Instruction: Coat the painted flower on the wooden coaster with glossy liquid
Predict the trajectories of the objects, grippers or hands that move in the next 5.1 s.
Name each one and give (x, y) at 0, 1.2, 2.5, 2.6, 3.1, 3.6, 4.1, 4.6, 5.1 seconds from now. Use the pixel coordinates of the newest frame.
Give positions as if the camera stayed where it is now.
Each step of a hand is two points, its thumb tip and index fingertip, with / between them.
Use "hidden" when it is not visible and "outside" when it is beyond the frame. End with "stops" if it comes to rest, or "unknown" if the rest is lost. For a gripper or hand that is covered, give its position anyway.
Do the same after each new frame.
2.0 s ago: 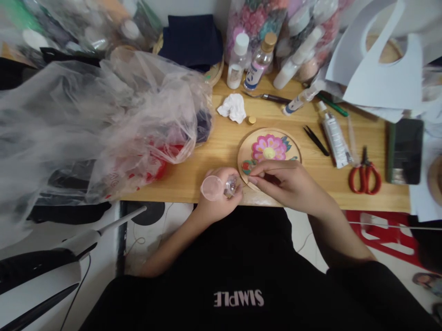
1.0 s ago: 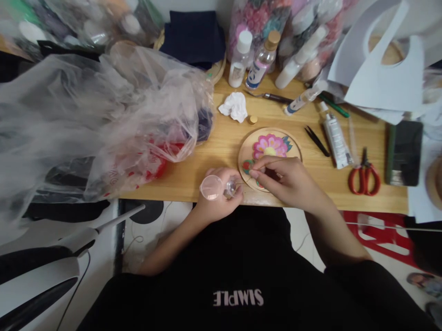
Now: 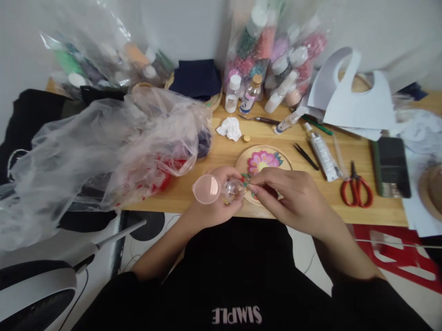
small clear plastic cup: (207, 189) (218, 158) (219, 151) (220, 151) (223, 151) (224, 152) (224, 152) (224, 152) (226, 157)
small glass vial: (231, 189) (233, 167) (234, 159) stops
thin fine-tipped brush: (269, 184) (265, 167) (291, 179) (289, 178) (277, 176) (271, 173) (272, 175) (271, 174) (287, 166)
left hand: (240, 191)/(241, 179) (246, 168)/(241, 163) (239, 160)/(238, 157) stops
right hand: (252, 187)/(250, 190) (254, 166)/(250, 167) (271, 177)/(270, 185) (268, 178)/(268, 185) (260, 179)/(261, 186) (256, 179)/(256, 184) (257, 178)/(257, 184) (256, 178)/(256, 183) (270, 165)/(267, 171)

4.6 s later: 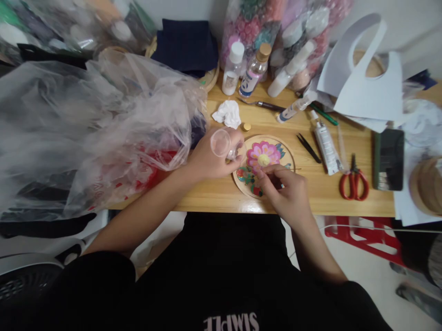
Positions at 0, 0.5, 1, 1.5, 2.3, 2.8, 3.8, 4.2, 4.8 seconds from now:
small clear plastic cup: (221, 143) (224, 148) (223, 154) (223, 151) (224, 146) stops
thin fine-tipped brush: (274, 169) (297, 162) (268, 153) (282, 150) (279, 167) (277, 166) (282, 152) (267, 152) (285, 164)
right hand: (257, 173)/(256, 179) (276, 160)/(272, 166) (254, 154)/(249, 158) (262, 152)/(261, 160) (260, 171)/(261, 178) (259, 170)/(260, 177) (264, 152)/(259, 160) (252, 154)/(249, 159) (264, 167)/(264, 175)

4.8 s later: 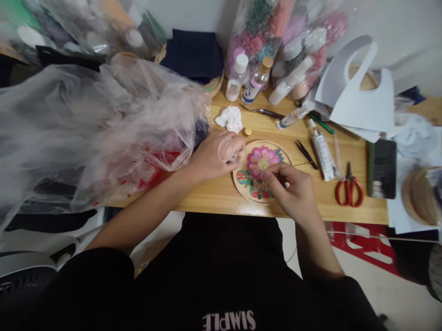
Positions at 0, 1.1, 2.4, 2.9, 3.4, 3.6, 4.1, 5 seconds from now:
thin fine-tipped brush: (283, 168) (275, 170) (288, 161) (266, 157) (287, 161) (284, 167) (277, 170) (271, 171)
right hand: (264, 171)/(263, 179) (255, 171)/(256, 177) (270, 159)/(265, 166) (252, 157)/(249, 163) (269, 161)/(267, 169) (267, 168)/(266, 177) (260, 170)/(259, 178) (255, 172)/(253, 177)

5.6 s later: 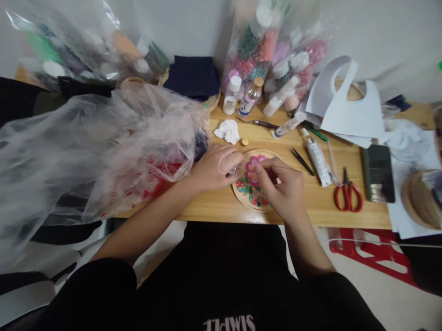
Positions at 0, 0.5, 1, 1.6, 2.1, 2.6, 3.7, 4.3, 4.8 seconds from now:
thin fine-tipped brush: (272, 167) (267, 165) (277, 185) (273, 185) (272, 185) (279, 185) (277, 169) (276, 183) (276, 182)
right hand: (256, 167)/(252, 171) (252, 167)/(250, 174) (263, 186)/(262, 193) (256, 186)/(254, 192) (255, 186)/(254, 192) (261, 184)/(259, 190) (260, 168)/(260, 177) (258, 185)/(258, 193) (259, 185)/(258, 191)

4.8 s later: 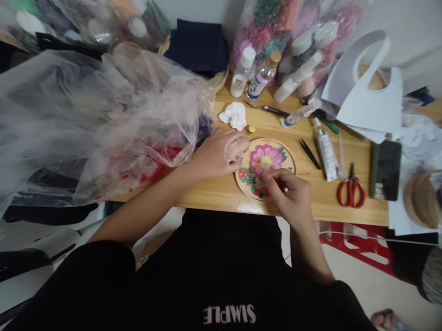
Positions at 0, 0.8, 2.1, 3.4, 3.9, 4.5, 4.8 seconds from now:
thin fine-tipped brush: (282, 174) (279, 154) (283, 182) (272, 159) (286, 159) (280, 180) (279, 179)
right hand: (264, 175)/(262, 182) (263, 152)/(257, 155) (267, 178)/(263, 186) (257, 157)/(251, 160) (268, 157)/(264, 167) (264, 178)/(259, 185) (263, 179)/(259, 184)

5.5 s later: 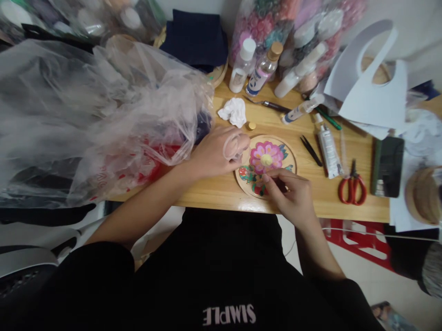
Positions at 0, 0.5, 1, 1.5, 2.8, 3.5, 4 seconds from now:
thin fine-tipped brush: (280, 178) (292, 176) (270, 155) (289, 153) (284, 180) (297, 173) (271, 153)
right hand: (263, 177)/(260, 183) (269, 174)/(266, 179) (256, 152)/(252, 154) (268, 154)/(264, 162) (264, 178)/(262, 184) (277, 170)/(274, 176) (255, 154)/(250, 159)

